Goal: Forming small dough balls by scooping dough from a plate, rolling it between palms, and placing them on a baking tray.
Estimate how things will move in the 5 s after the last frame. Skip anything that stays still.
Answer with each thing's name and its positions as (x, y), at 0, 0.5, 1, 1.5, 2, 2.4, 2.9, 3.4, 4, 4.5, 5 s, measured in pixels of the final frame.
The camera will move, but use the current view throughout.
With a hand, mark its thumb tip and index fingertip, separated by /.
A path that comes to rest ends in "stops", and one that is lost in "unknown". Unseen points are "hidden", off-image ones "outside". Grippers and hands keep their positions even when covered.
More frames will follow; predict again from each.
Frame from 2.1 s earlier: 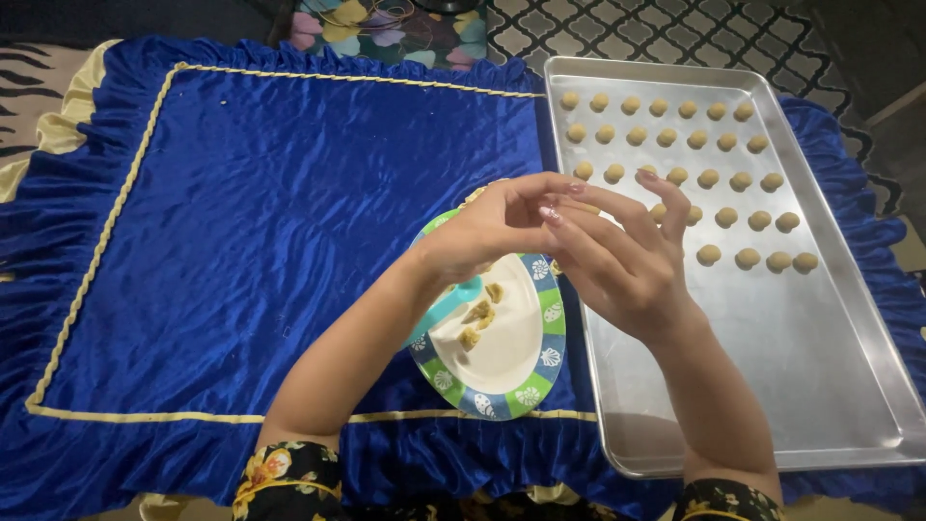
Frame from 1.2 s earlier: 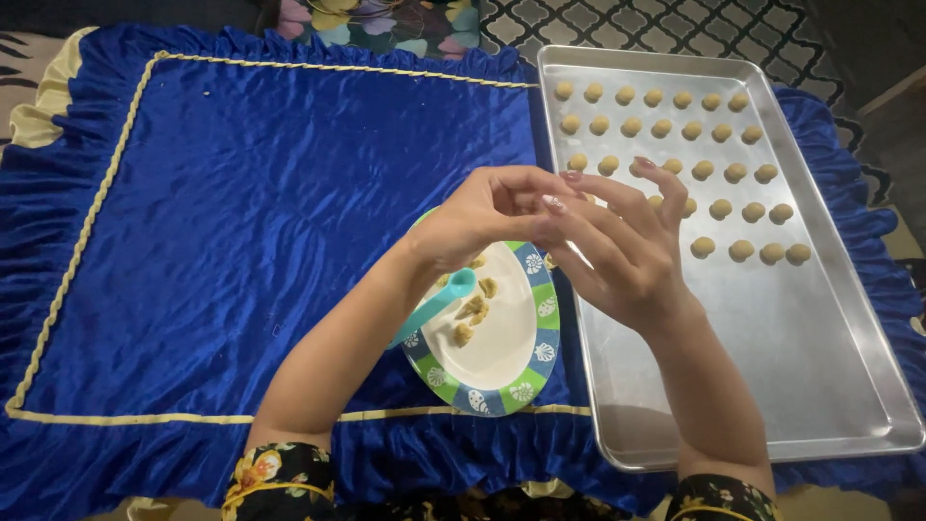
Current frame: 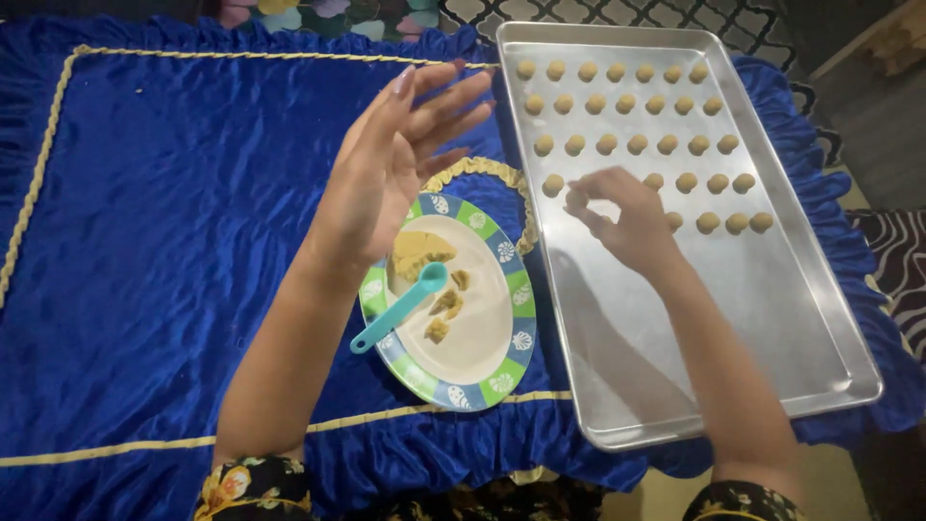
teal measuring spoon: (401, 307) (401, 307) (401, 307) (401, 307) (401, 307) (409, 298) (415, 290) (394, 272) (399, 275) stops
round yellow dough ball: (576, 200) (566, 223) (564, 226) (568, 225) (588, 221) (588, 221) (565, 223) (556, 225) stops
yellow dough portion: (447, 302) (447, 302) (447, 302) (447, 302) (447, 302) (447, 302) (447, 302) (447, 302) (452, 298) (454, 286) (474, 276)
left hand: (408, 88)/(458, 75) (449, 105)/(486, 96) (468, 115)/(500, 106) (483, 127)/(505, 111) (502, 142)/(520, 122) (531, 314)/(558, 268) (408, 300)/(387, 286) (393, 280)/(385, 289) (396, 281)/(394, 290) stops
right hand: (571, 208)/(578, 203) (567, 234)/(566, 218) (596, 224)/(567, 215) (587, 229)/(561, 231) (626, 208)/(624, 195) (600, 226)/(597, 212) (570, 229)/(571, 211) (474, 291)/(473, 270) (460, 292)/(463, 282) (461, 297)/(464, 291) (486, 253)/(476, 264)

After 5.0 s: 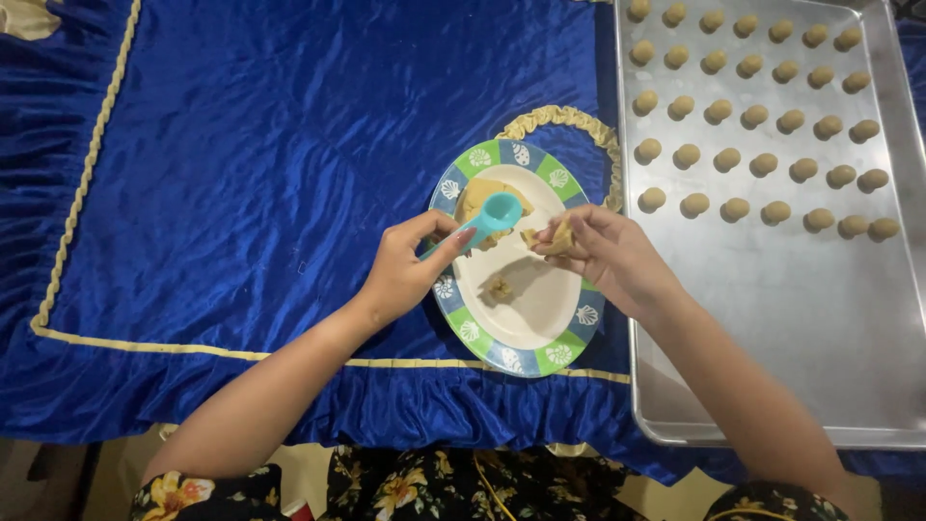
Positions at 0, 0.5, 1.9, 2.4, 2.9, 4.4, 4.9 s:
teal measuring spoon: (475, 229) (474, 225) (476, 226) (475, 227) (476, 225) (498, 263) (501, 282)
yellow dough portion: (553, 240) (559, 234) (558, 260) (567, 262) (557, 254) (559, 262) (536, 270)
left hand: (472, 235)/(466, 244) (471, 230)/(466, 240) (472, 231)/(467, 242) (470, 231)/(465, 242) (470, 228)/(467, 241) (487, 266)/(484, 274) (499, 281)/(493, 290)
right hand: (571, 218)/(555, 227) (580, 210)/(551, 210) (551, 259)/(537, 258) (541, 272)/(537, 253) (547, 269)/(530, 236) (545, 279)/(545, 240) (536, 276)/(521, 238)

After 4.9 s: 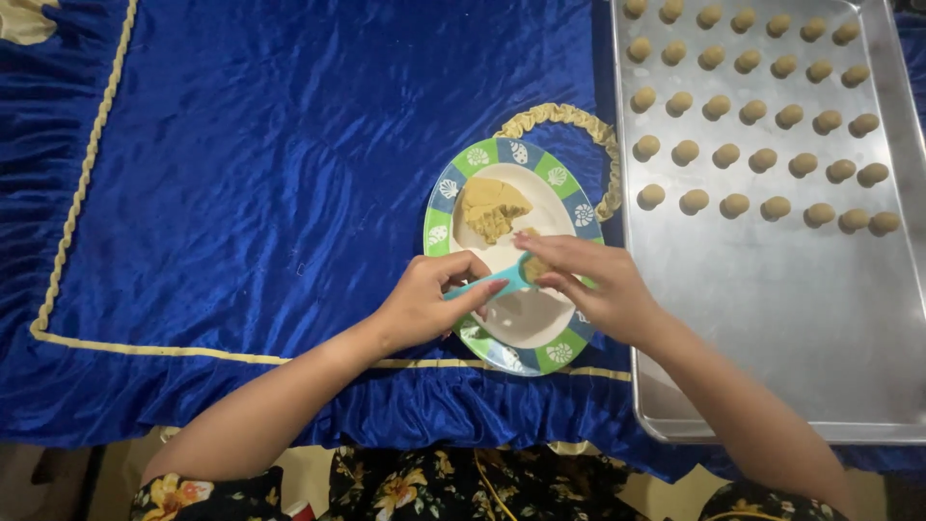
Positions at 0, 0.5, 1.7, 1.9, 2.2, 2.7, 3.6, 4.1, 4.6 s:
teal measuring spoon: (501, 281) (505, 292) (487, 244) (498, 256) (492, 253) (504, 273) (509, 290) (508, 280) (508, 282)
yellow dough portion: (535, 268) (541, 274) (511, 224) (524, 241) (518, 234) (532, 258) (540, 279) (538, 267) (541, 265)
small dough scrap: (530, 233) (530, 233) (530, 233) (536, 233) (545, 232) (539, 256) hidden hidden hidden
left hand: (498, 280)/(493, 289) (504, 295)/(498, 300) (478, 250)/(478, 260) (490, 264)/(487, 274) (486, 260)/(483, 271) (497, 277)/(496, 286) (504, 291)/(501, 297) (497, 281)/(505, 286) (491, 278)/(508, 285)
right hand: (536, 274)/(520, 237) (528, 280)/(517, 270) (545, 243)/(538, 227) (542, 248)/(538, 240) (550, 245)/(543, 233) (535, 260)/(524, 232) (543, 244)/(524, 247) (530, 275)/(518, 241) (524, 278)/(519, 246)

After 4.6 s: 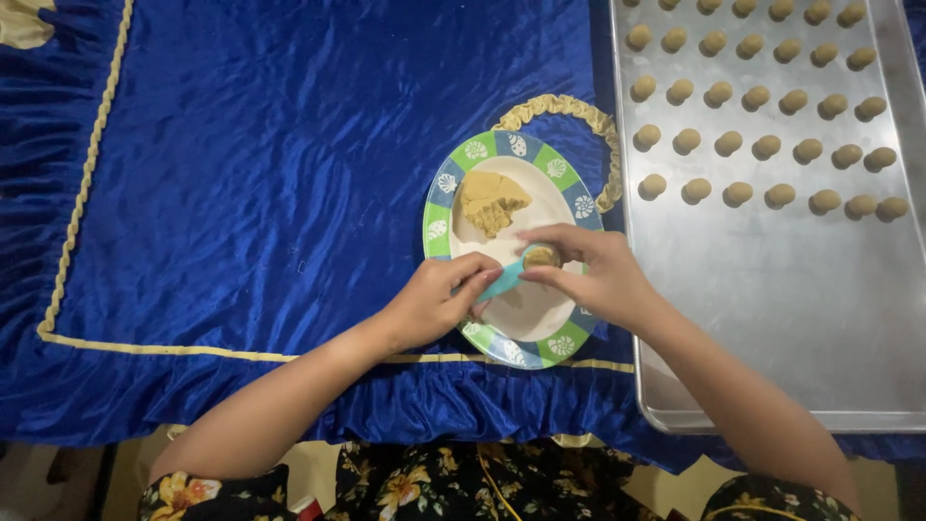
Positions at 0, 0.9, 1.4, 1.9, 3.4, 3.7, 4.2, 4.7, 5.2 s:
teal measuring spoon: (506, 276) (497, 265) (494, 261) (486, 264) hidden hidden hidden hidden hidden
left hand: (490, 273)/(507, 280) (481, 262)/(500, 270) (478, 258)/(491, 270) (479, 260)/(457, 265) (533, 124)/(613, 74) (519, 128)/(604, 83) (498, 85)/(592, 39) (544, 145)/(596, 70) (524, 127)/(609, 90)
right hand: (522, 272)/(516, 240) (526, 266)/(515, 230) (536, 259)/(529, 255) (552, 241)/(541, 238) (555, 306)/(590, 137) (558, 305)/(584, 151) (511, 320)/(504, 169) (522, 336)/(500, 203) (541, 267)/(561, 103)

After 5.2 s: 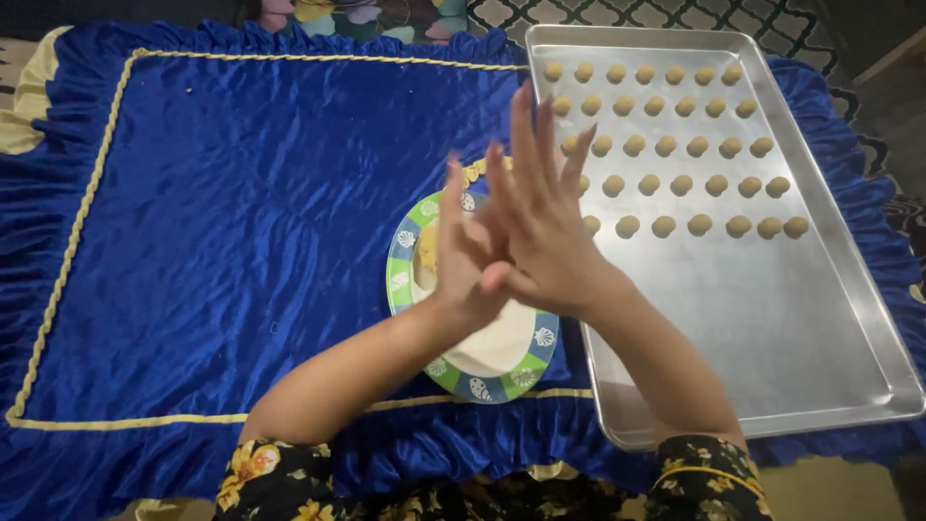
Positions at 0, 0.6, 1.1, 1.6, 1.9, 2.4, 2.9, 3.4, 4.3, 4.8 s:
yellow dough portion: hidden hidden hidden hidden hidden hidden hidden (454, 222) (535, 233) (529, 237)
left hand: (459, 185)/(527, 151) (465, 210)/(505, 136) (476, 189)/(525, 143) (448, 155)/(548, 138) (456, 162)/(532, 134) (473, 168)/(531, 144) (506, 185)/(553, 158) (422, 142)/(495, 124) (545, 245)/(583, 200) (553, 259)/(569, 210)
right hand: (480, 298)/(476, 165) (465, 349)/(448, 223) (478, 289)/(468, 165) (453, 326)/(416, 203) (467, 304)/(461, 171) (452, 347)/(430, 216) (454, 346)/(414, 236) (476, 244)/(454, 213) (526, 230)/(548, 224) (520, 245)/(536, 233)

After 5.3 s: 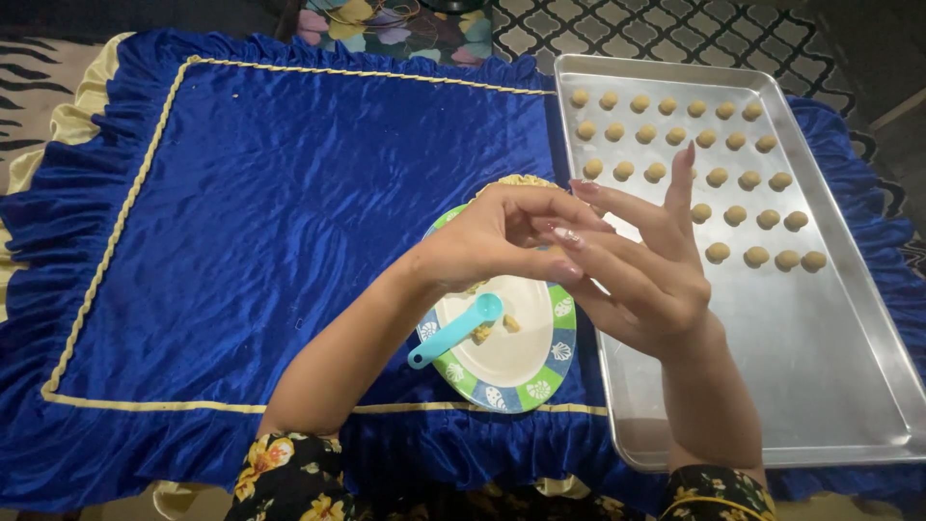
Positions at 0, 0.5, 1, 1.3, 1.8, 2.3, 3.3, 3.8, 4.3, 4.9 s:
yellow dough portion: hidden hidden hidden hidden (562, 241) (565, 243) (572, 249) (767, 156) (886, 246) (834, 270)
left hand: (578, 267)/(607, 228) (568, 266)/(593, 228) (573, 255)/(595, 219) (573, 253)/(602, 212) (576, 266)/(591, 222) (575, 241)/(603, 204) (579, 265)/(611, 202) (604, 276)/(640, 201) (631, 293)/(648, 263) (623, 289)/(641, 269)
right hand: (547, 255)/(568, 246) (542, 258)/(560, 252) (549, 244)/(560, 247) (550, 245)/(569, 247) (544, 252)/(568, 239) (539, 241)/(561, 234) (575, 288)/(545, 219) (750, 179)/(746, 142) (874, 251)/(887, 238) (842, 250)/(842, 234)

